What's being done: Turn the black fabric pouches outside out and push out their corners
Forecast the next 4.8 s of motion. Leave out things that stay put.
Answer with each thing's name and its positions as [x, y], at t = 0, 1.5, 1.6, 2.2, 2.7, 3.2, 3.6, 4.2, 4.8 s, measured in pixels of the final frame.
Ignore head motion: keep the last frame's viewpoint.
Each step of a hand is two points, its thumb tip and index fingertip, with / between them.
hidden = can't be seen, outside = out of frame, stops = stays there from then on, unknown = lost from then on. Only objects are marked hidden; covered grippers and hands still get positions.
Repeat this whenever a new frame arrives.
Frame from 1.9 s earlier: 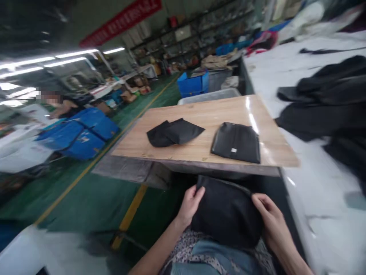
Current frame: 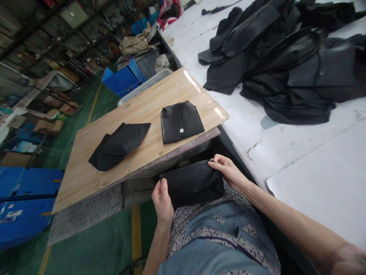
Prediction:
black fabric pouch: [192, 183] [203, 193] [202, 192] [203, 195] [203, 195] [206, 194] stops
left hand: [164, 180]/[169, 184] [198, 175]/[196, 181] [194, 174]/[195, 180] [201, 177]/[198, 181] [201, 178]/[197, 182] [202, 180]/[200, 184] [204, 181]/[201, 185] [198, 179]/[197, 182] [197, 178]/[198, 181]
right hand: [209, 162]/[217, 165] [203, 184]/[209, 177] [202, 185]/[207, 178] [202, 188]/[206, 185] [202, 188]/[204, 184] [203, 182]/[202, 174] [205, 184]/[202, 176] [202, 180]/[203, 176] [200, 180]/[202, 180]

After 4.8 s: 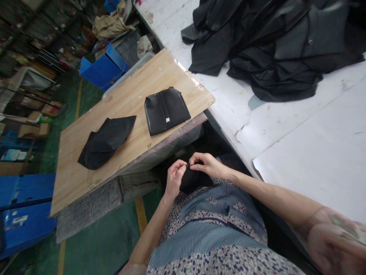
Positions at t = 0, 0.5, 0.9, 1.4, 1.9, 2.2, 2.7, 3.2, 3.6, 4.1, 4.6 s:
black fabric pouch: [194, 178] [194, 180] [192, 180] [183, 171] [183, 169] [183, 169] [183, 168] [184, 169] [183, 168] [185, 169] [186, 168]
left hand: [186, 165]/[187, 169] [191, 170]/[188, 171] [189, 168]/[186, 172] [171, 163]/[171, 167] [164, 164]/[164, 169] [164, 165]/[163, 171] [164, 165]/[160, 173] [164, 164]/[158, 170] [163, 165]/[157, 170] [165, 165]/[159, 171] [167, 166]/[166, 161]
right hand: [189, 167]/[191, 167] [189, 169]/[194, 168] [188, 168]/[195, 168] [192, 164]/[194, 164] [192, 157]/[198, 159] [192, 156]/[200, 156] [193, 155]/[198, 154] [193, 155]/[199, 155] stops

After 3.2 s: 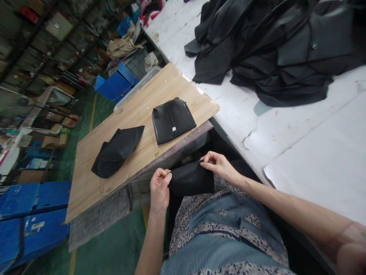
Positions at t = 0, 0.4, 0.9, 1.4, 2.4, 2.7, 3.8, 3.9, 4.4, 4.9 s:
black fabric pouch: [192, 179] [190, 177] [192, 178] [194, 177] [199, 182] stops
left hand: [171, 174]/[166, 179] [171, 174]/[165, 180] [173, 174]/[167, 180] [174, 175]/[173, 169] [194, 175]/[196, 171] [194, 177]/[197, 172] [195, 176]/[196, 176] [195, 176]/[196, 176] [196, 176]/[195, 178] [194, 176]/[193, 179]
right hand: [200, 164]/[206, 164] [200, 164]/[206, 165] [200, 163]/[208, 165] [199, 165]/[207, 166] [198, 171]/[201, 170] [198, 175]/[200, 174] [198, 172]/[201, 172] stops

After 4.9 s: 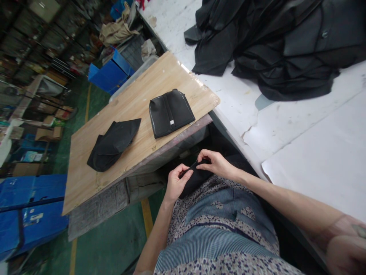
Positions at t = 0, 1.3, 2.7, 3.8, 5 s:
black fabric pouch: [196, 179] [198, 175] [200, 181] stops
right hand: [196, 166]/[200, 163] [195, 169]/[200, 168] [194, 168]/[200, 170] [201, 172]/[201, 167] [197, 172]/[196, 171]

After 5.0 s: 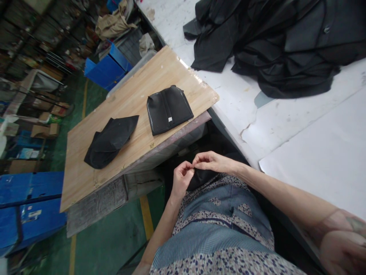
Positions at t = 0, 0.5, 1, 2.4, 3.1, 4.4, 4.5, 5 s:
left hand: [194, 169]/[195, 171] [192, 169]/[194, 170] [197, 171]/[194, 169] [197, 169]/[193, 175] [190, 172]/[189, 177] [189, 170]/[189, 176] [189, 170]/[189, 176] [192, 172]/[192, 177]

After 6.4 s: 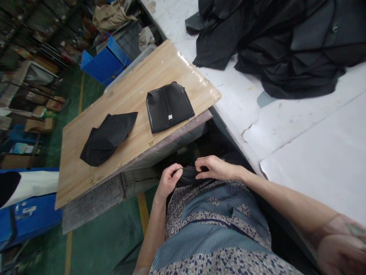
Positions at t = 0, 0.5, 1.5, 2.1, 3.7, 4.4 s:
black fabric pouch: [189, 176] [189, 175] [192, 177] [191, 172] [95, 141] [95, 141]
left hand: [182, 170]/[182, 176] [180, 168]/[180, 175] [176, 167]/[172, 174] [164, 168]/[163, 174] [108, 158]/[90, 156] [162, 129]/[161, 127]
right hand: [196, 179]/[201, 175] [194, 174]/[197, 172] [194, 165]/[203, 162] [200, 145]/[207, 155] [195, 153]/[199, 160] [195, 154]/[199, 162]

